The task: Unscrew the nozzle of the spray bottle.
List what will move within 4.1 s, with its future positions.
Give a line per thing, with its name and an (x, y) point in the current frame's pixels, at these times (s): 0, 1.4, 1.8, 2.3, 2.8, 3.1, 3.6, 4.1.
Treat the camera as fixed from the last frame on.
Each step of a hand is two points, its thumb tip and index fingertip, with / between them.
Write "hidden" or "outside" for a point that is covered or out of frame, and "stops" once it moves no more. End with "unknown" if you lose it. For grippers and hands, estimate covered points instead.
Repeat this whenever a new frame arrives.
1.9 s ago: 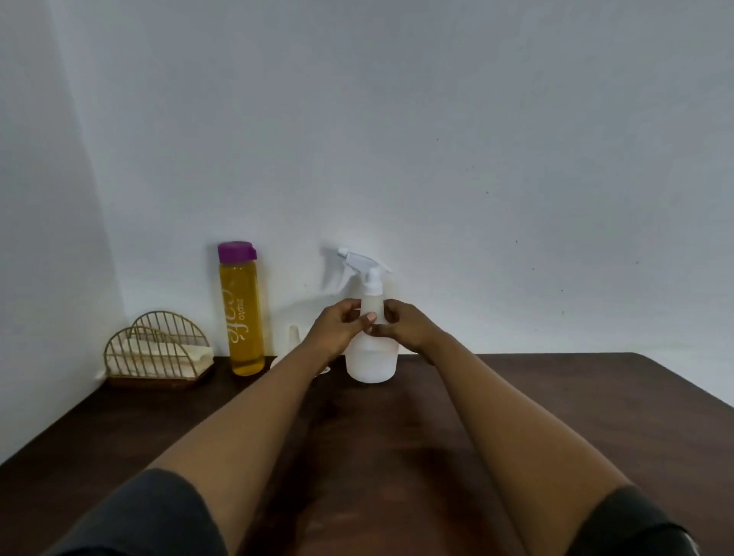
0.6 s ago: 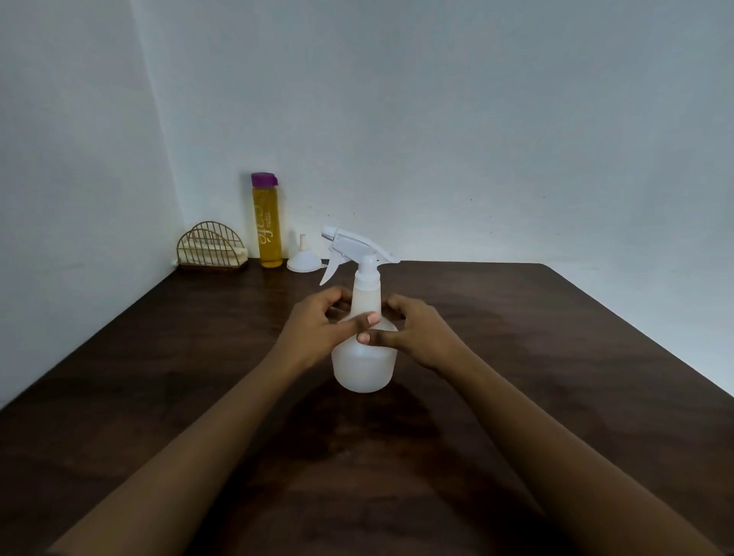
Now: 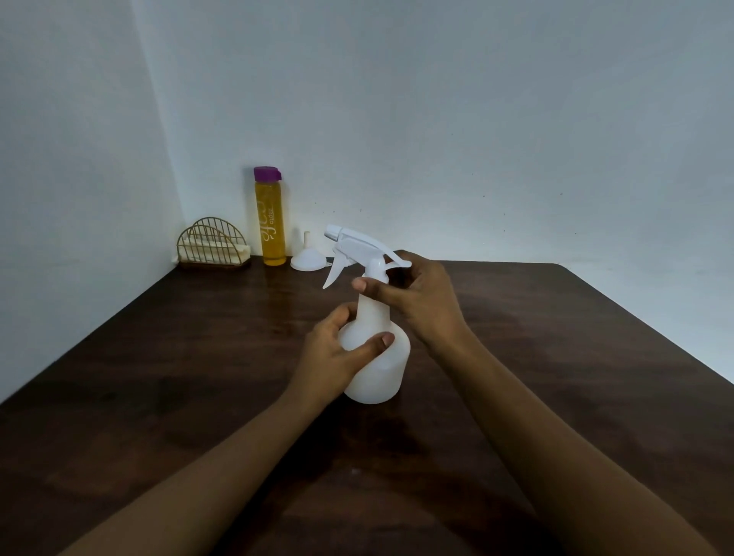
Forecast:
left hand: (392, 333)/(377, 307) (383, 336)/(382, 312) (382, 337)/(378, 313) (373, 334)/(375, 310) stops
right hand: (353, 281)/(365, 269) (363, 285)/(378, 276) (361, 291)/(385, 270) (374, 283)/(373, 264) (379, 280)/(367, 272) (354, 290)/(377, 272) (358, 288)/(386, 265) (356, 286)/(384, 264)

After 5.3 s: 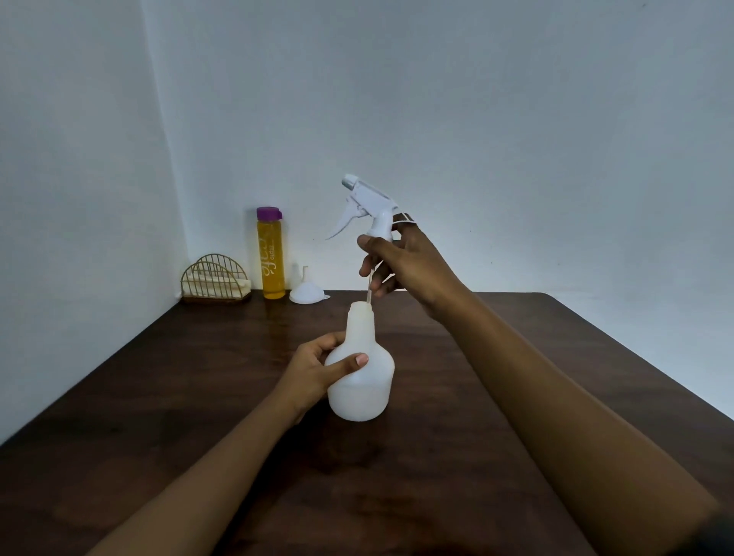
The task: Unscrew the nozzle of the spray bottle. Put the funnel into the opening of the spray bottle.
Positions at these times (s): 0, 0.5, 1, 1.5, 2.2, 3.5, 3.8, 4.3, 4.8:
white translucent spray bottle body: (361, 374) (349, 365) (349, 365) (349, 363) (347, 364) (314, 353) (301, 343) (299, 341) (304, 346)
white trigger spray nozzle with tube: (372, 202) (494, 131) (492, 187) (431, 239) (463, 348) hidden (468, 360) stops
white plastic funnel: (306, 291) (306, 291) (306, 291) (306, 291) (306, 291) (306, 291) (306, 291) (305, 296) (354, 327)
left hand: (368, 353)/(360, 334) (352, 345)/(337, 326) (354, 346)/(340, 326) (359, 349)/(344, 326) (350, 348)/(337, 328) (319, 334)/(299, 318) (311, 328)/(290, 311) stops
right hand: (361, 236)/(370, 233) (459, 164)/(455, 175) (466, 194)/(464, 204) (431, 243)/(435, 253) (465, 351)/(470, 362) (331, 279)/(346, 279) (304, 291)/(317, 275) (299, 287)/(310, 281) (352, 318)/(359, 310)

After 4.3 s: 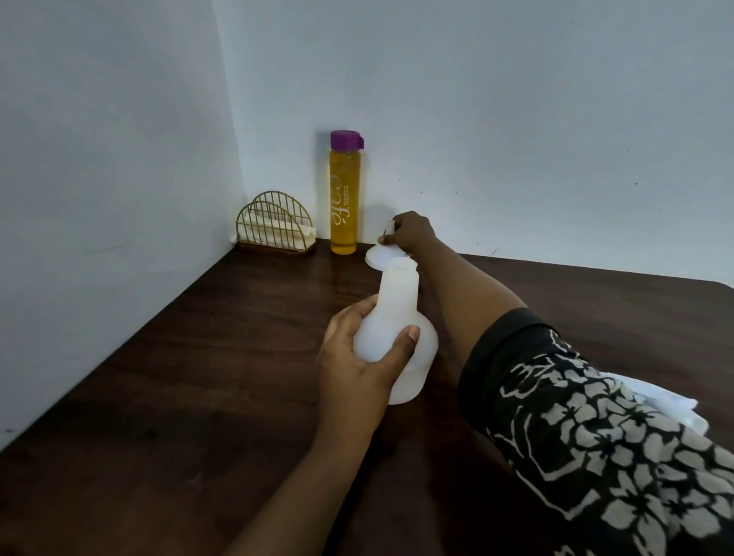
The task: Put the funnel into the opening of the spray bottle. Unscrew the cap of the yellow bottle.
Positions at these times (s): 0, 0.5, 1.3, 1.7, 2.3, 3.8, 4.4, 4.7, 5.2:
white translucent spray bottle body: (397, 344) (401, 348) (520, 426) stops
white plastic funnel: (384, 254) (460, 314) (606, 248) (617, 195) (570, 236) (551, 287) stops
left hand: (415, 328)/(381, 296) (418, 325)/(379, 294) (574, 400)/(503, 329) (567, 218)/(572, 220) (519, 207)/(551, 177) (379, 220)/(387, 238) (271, 343)/(254, 318) (274, 338)/(260, 310) (274, 337)/(261, 308)
right hand: (377, 242)/(390, 234) (457, 300)/(470, 292) (658, 264)/(675, 262) (672, 236)/(709, 232) (595, 309)/(583, 230) unknown

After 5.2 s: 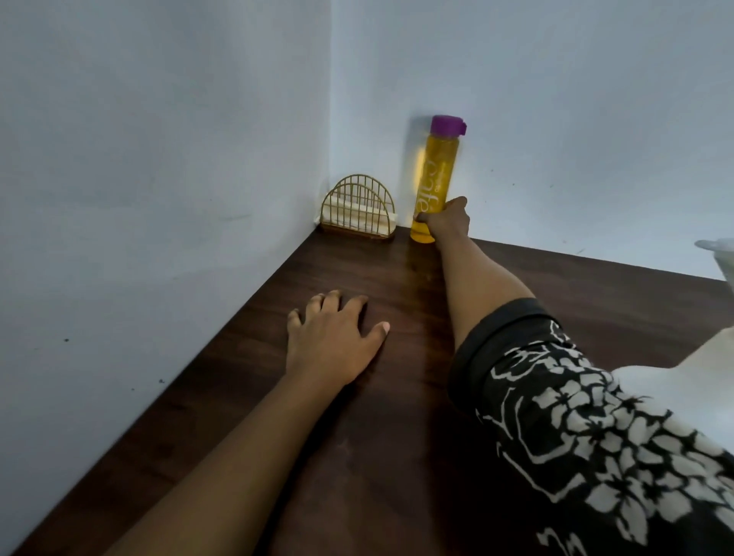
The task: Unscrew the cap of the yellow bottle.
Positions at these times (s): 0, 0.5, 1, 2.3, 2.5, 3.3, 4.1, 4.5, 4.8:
clear bottle of yellow liquid: (434, 189) (422, 230) (484, 334) outside outside outside outside outside outside
purple bottle cap: (447, 126) (438, 146) (514, 204) outside outside outside outside outside outside
left hand: (386, 318)/(365, 288) (383, 322)/(360, 296) (402, 329)/(414, 306) outside outside outside outside outside outside
right hand: (419, 215)/(447, 208) (394, 268)/(423, 248) (437, 394)/(484, 335) outside outside unknown

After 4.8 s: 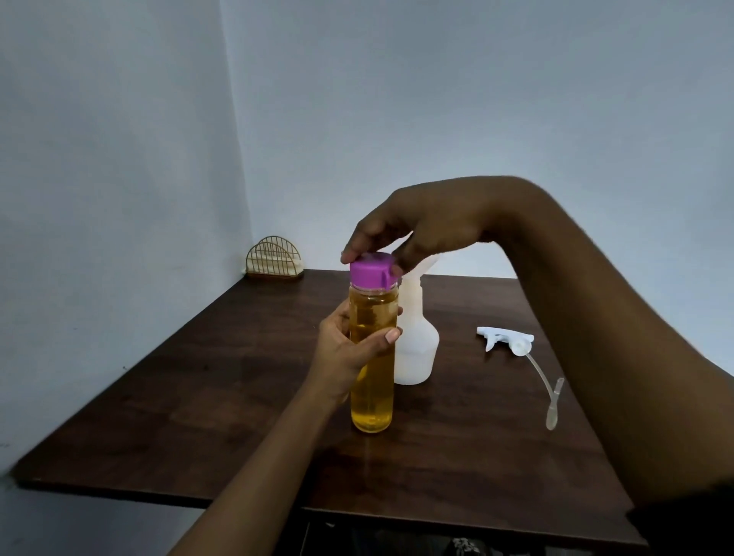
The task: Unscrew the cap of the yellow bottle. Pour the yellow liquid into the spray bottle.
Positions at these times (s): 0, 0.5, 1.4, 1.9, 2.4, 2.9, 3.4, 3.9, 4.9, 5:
clear bottle of yellow liquid: (373, 358) (373, 359) (374, 359) (373, 359) (374, 357) (386, 355) (426, 358) (433, 356) (427, 357) (431, 347)
purple bottle cap: (374, 271) (375, 271) (374, 269) (376, 267) (376, 257) (444, 266) (563, 356) (576, 384) stops
left hand: (403, 330)/(386, 300) (402, 333)/(388, 301) (401, 332)/(387, 300) (401, 331)/(384, 299) (403, 331)/(384, 301) (417, 336)/(397, 304) (463, 345)/(440, 313) (473, 343)/(438, 305) (367, 243)/(376, 262) (372, 243)/(381, 262)
right hand: (399, 273)/(347, 259) (368, 273)/(362, 259) (361, 228)/(365, 229) (362, 227)/(363, 237) (379, 264)/(345, 254) (444, 275)/(438, 249) (563, 372)/(553, 344) (575, 390)/(574, 344) (399, 350)/(424, 318) (403, 341)/(428, 306)

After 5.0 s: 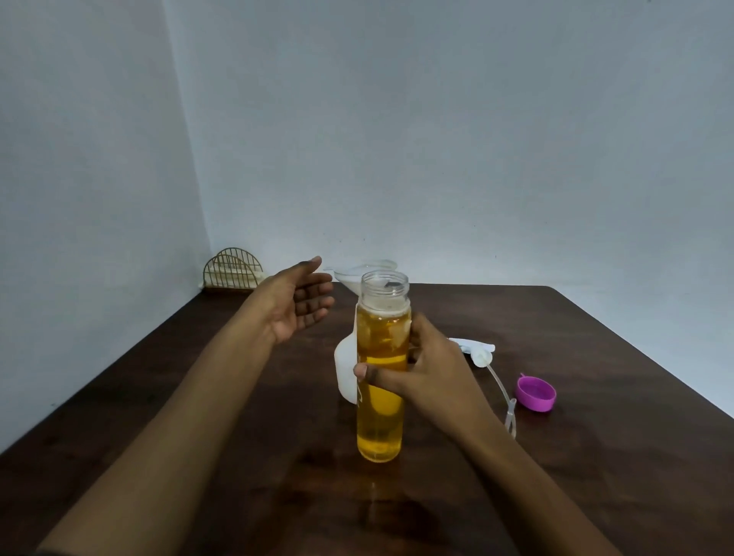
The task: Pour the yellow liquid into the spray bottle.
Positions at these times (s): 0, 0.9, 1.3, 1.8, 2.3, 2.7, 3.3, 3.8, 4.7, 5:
clear bottle of yellow liquid: (382, 370) (434, 257) (429, 264) (429, 267) (422, 261) (422, 256) stops
left hand: (323, 259)/(334, 279) (337, 261)/(337, 271) (332, 259)/(337, 271) (348, 259)/(343, 268) stops
right hand: (352, 367)/(379, 326) (413, 253)/(423, 219) (407, 267)/(422, 233) (407, 273)/(418, 239) (417, 280)/(416, 237) (422, 279)/(414, 233) stops

